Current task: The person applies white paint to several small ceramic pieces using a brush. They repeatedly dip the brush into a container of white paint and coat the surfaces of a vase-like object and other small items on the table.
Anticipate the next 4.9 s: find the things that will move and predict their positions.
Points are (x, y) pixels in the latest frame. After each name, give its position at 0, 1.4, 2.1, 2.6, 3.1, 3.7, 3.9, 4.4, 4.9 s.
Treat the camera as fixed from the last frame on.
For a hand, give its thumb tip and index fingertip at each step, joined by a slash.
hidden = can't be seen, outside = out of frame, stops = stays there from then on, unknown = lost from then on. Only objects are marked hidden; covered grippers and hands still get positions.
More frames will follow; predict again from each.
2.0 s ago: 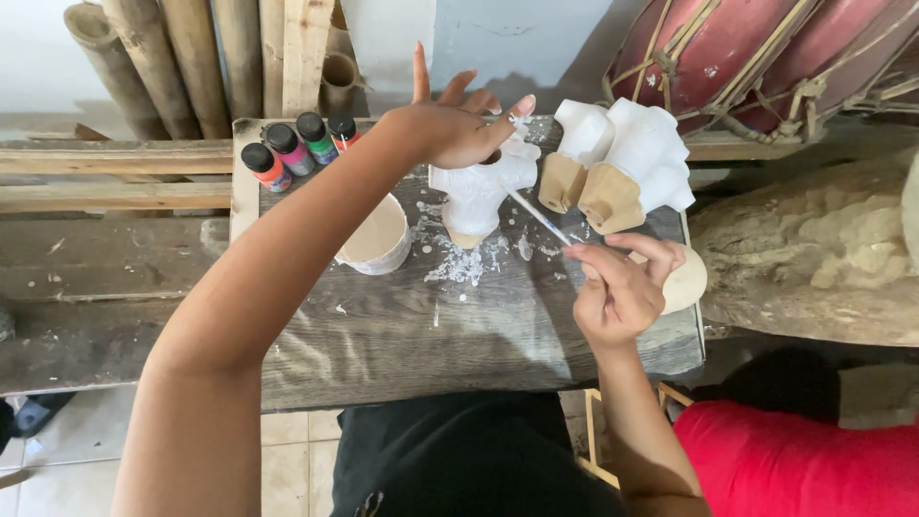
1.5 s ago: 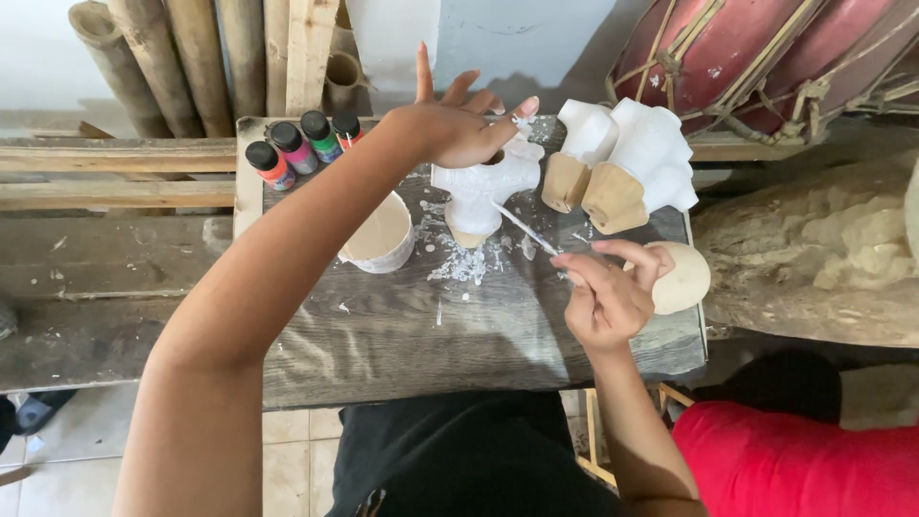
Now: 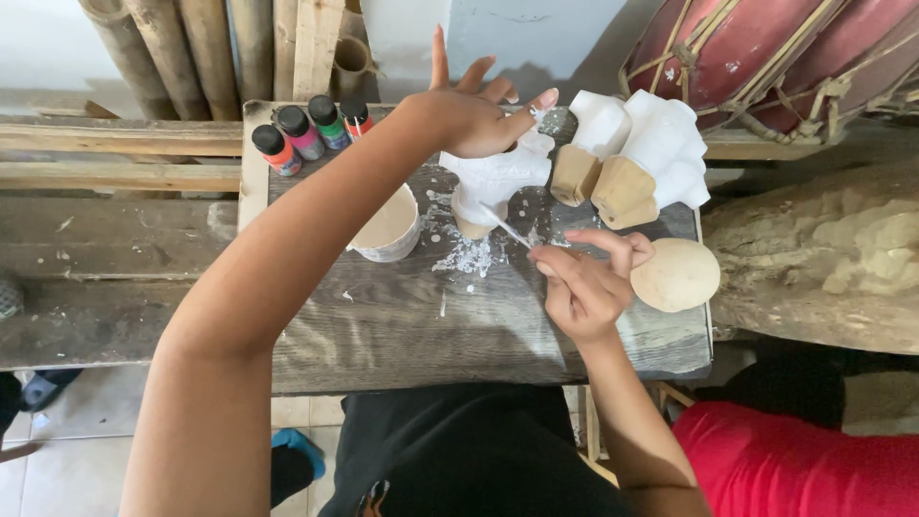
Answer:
thin paintbrush: (518, 238) (536, 233) (568, 220) (587, 225) (580, 232) (649, 218) (670, 235) (700, 256) (711, 263)
white vase-like torso figure: (487, 180) (487, 182) (487, 184) (490, 185) (488, 191) (477, 189) (485, 217) (495, 213) (504, 216)
left hand: (560, 104)/(516, 87) (562, 109)/(508, 99) (557, 108)/(507, 95) (560, 111)/(510, 120) (557, 118)/(510, 99) (537, 115)/(482, 158) (547, 168)/(481, 184) (532, 261)/(481, 225) (540, 274)/(467, 241)
right hand: (551, 257)/(532, 255) (596, 264)/(564, 257) (629, 263)/(604, 250) (639, 265)/(621, 248) (635, 276)/(608, 256) (719, 274)/(702, 259) (739, 284)/(724, 275) (767, 311)/(753, 294) (776, 327)/(759, 306)

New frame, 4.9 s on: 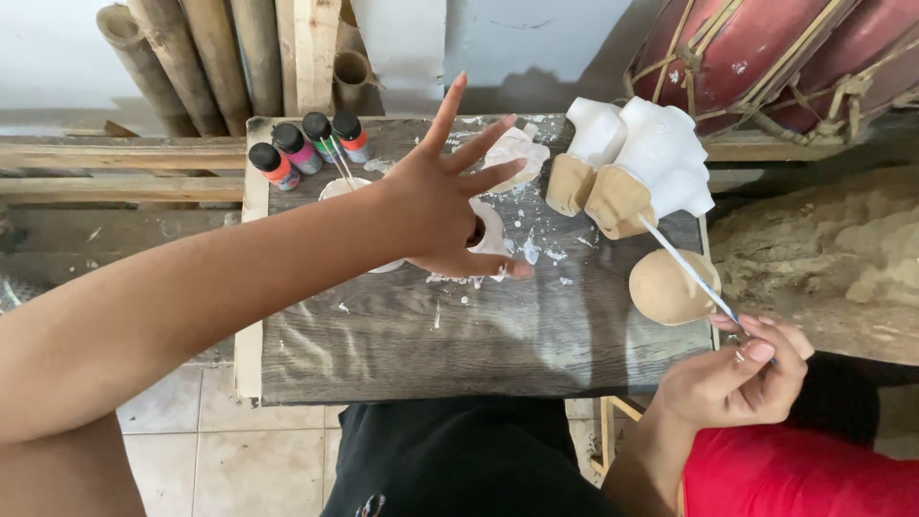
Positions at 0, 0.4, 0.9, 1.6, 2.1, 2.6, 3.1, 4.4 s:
thin paintbrush: (701, 281) (703, 282) (697, 278) (703, 286) (708, 292) (709, 290) (705, 275) (501, 201)
white vase-like torso figure: (485, 234) (482, 244) (480, 253) (481, 242) (489, 225) (460, 201) (461, 144) (437, 150)
left hand: (517, 295)/(452, 257) (455, 232)/(430, 242) (479, 202)/(457, 223) (488, 187)/(443, 195) (504, 185)/(465, 191) (468, 186)/(444, 164) (463, 119)/(440, 120) (429, 97)/(415, 110)
right hand: (767, 350)/(752, 326) (772, 344)/(755, 324) (763, 343)/(748, 322) (768, 349)/(751, 329) (776, 352)/(758, 336) (778, 355)/(760, 336) (779, 341)/(763, 323) (557, 219)/(533, 216)

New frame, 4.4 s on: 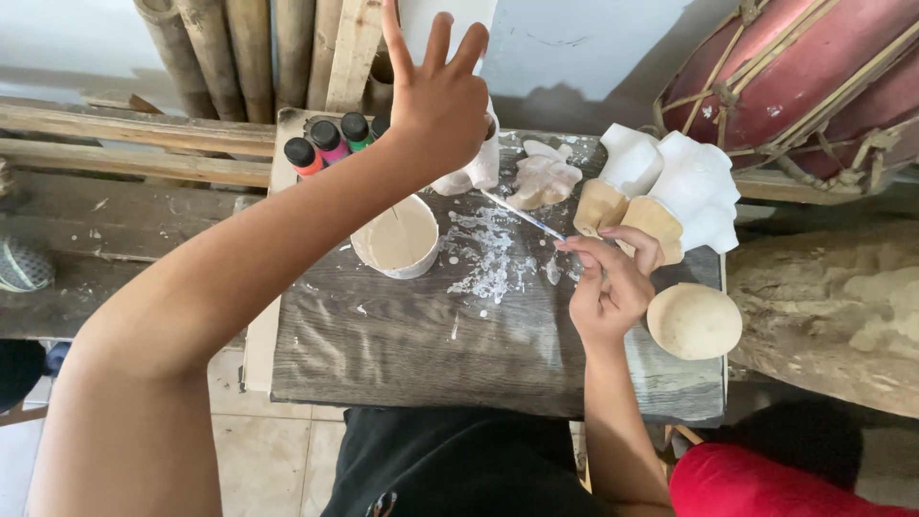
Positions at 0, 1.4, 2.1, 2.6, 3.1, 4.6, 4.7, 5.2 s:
thin paintbrush: (541, 225) (556, 196) (548, 171) (609, 212) (631, 248) (648, 272) stops
white vase-like torso figure: (474, 164) (459, 166) (456, 169) (455, 170) (449, 154) stops
left hand: (473, 111)/(457, 122) (477, 110)/(442, 132) (472, 111)/(430, 148) (494, 105)/(436, 151) (485, 104)/(450, 153) (522, 221)/(505, 206) stops
right hand: (596, 250)/(571, 244) (593, 225)/(575, 215) (590, 210)/(572, 199) (663, 259)/(650, 241) (693, 294)/(675, 278) (717, 306)/(699, 301) stops

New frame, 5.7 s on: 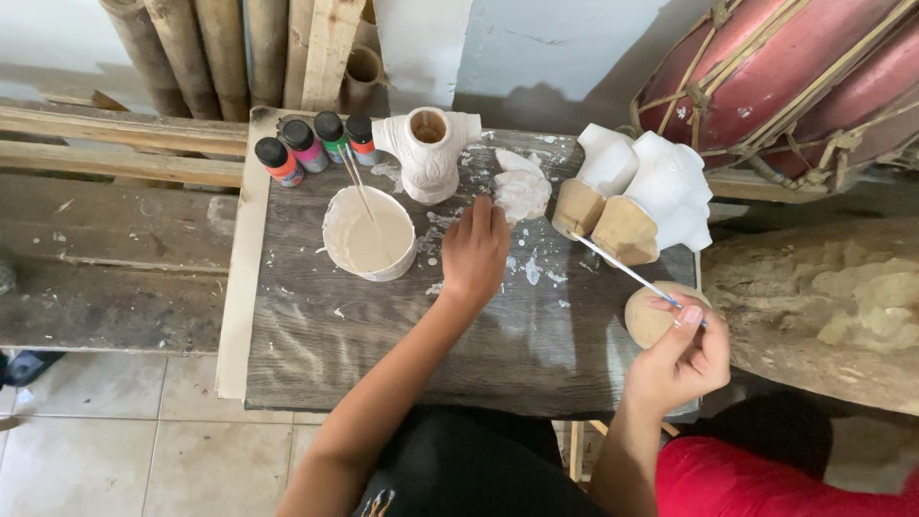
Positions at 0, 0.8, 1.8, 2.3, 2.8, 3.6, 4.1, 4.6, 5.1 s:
thin paintbrush: (633, 274) (582, 286) (546, 298) (541, 298) (537, 302) (541, 300) (545, 291) (513, 269) (389, 248)
small carved head figure: (520, 188) (474, 285) (455, 273) (448, 272) stops
left hand: (507, 228)/(491, 219) (454, 326)/(451, 334) (448, 315)/(426, 319) (435, 329)/(426, 309) (430, 308)/(421, 306) (423, 309)/(421, 328) (437, 305)/(434, 311) (314, 276)/(343, 261) (412, 271)/(283, 208)
right hand: (698, 308)/(683, 302) (643, 312)/(625, 308) (604, 312)/(584, 310) (605, 308)/(584, 310) (605, 314)/(585, 316) (609, 315)/(591, 316) (613, 306)/(594, 306) (588, 291)/(569, 282) (389, 248)/(381, 252)

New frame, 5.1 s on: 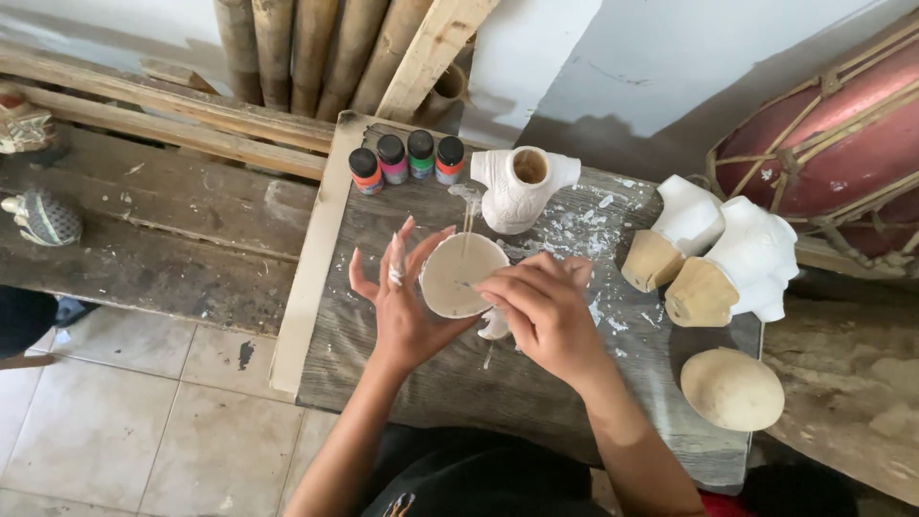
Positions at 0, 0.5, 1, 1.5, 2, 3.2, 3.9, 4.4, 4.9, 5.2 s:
thin paintbrush: (488, 289) (487, 296) (531, 294) (596, 332) (591, 331) (571, 343) (586, 334) stops
left hand: (491, 305)/(393, 235) (491, 312)/(413, 261) (482, 310)/(397, 245) (471, 302)/(385, 233) (479, 338)/(410, 304) (481, 341)/(410, 313) (399, 296)/(345, 283) (399, 300)/(360, 274) (473, 368)/(480, 362) (478, 361)/(480, 356)
right hand: (489, 289)/(478, 290) (499, 294)/(472, 299) (594, 297)/(568, 294) (667, 338)/(643, 339) (652, 346)/(626, 345) (627, 352)/(602, 353) (640, 354)/(618, 353) stops

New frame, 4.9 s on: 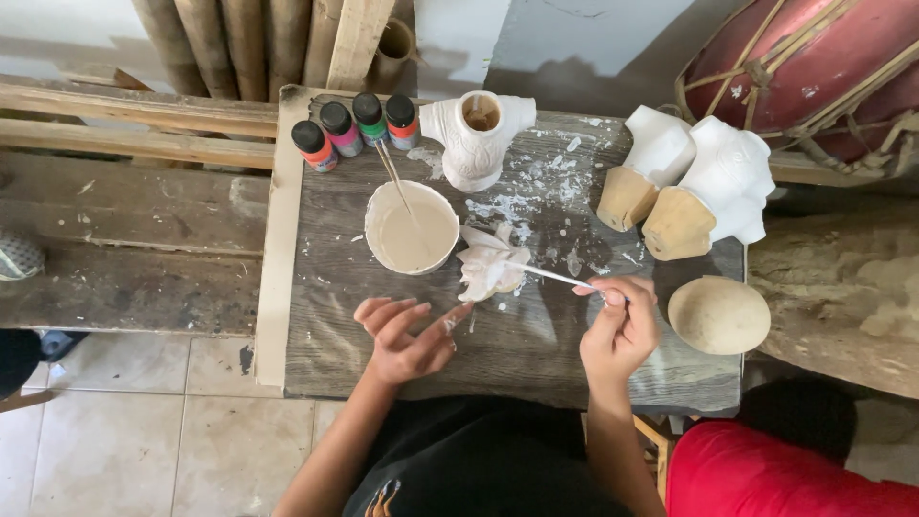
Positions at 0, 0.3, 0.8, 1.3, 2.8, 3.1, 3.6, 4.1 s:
thin paintbrush: (560, 277) (560, 274) (564, 292) (570, 283) (563, 292) (572, 287) stops
left hand: (450, 332)/(456, 325) (456, 325)/(456, 319) (464, 322)/(463, 311) (463, 317)/(467, 300) (453, 310)/(457, 293) (455, 312)/(456, 295) (457, 306)/(468, 291) (452, 303)/(475, 286)
right hand: (618, 289)/(594, 290) (619, 289)/(591, 288) (614, 305)/(590, 303) (622, 299)/(596, 298) (605, 296)/(580, 298) (615, 292)/(586, 291) (618, 295)/(589, 303) (600, 292)/(582, 303)

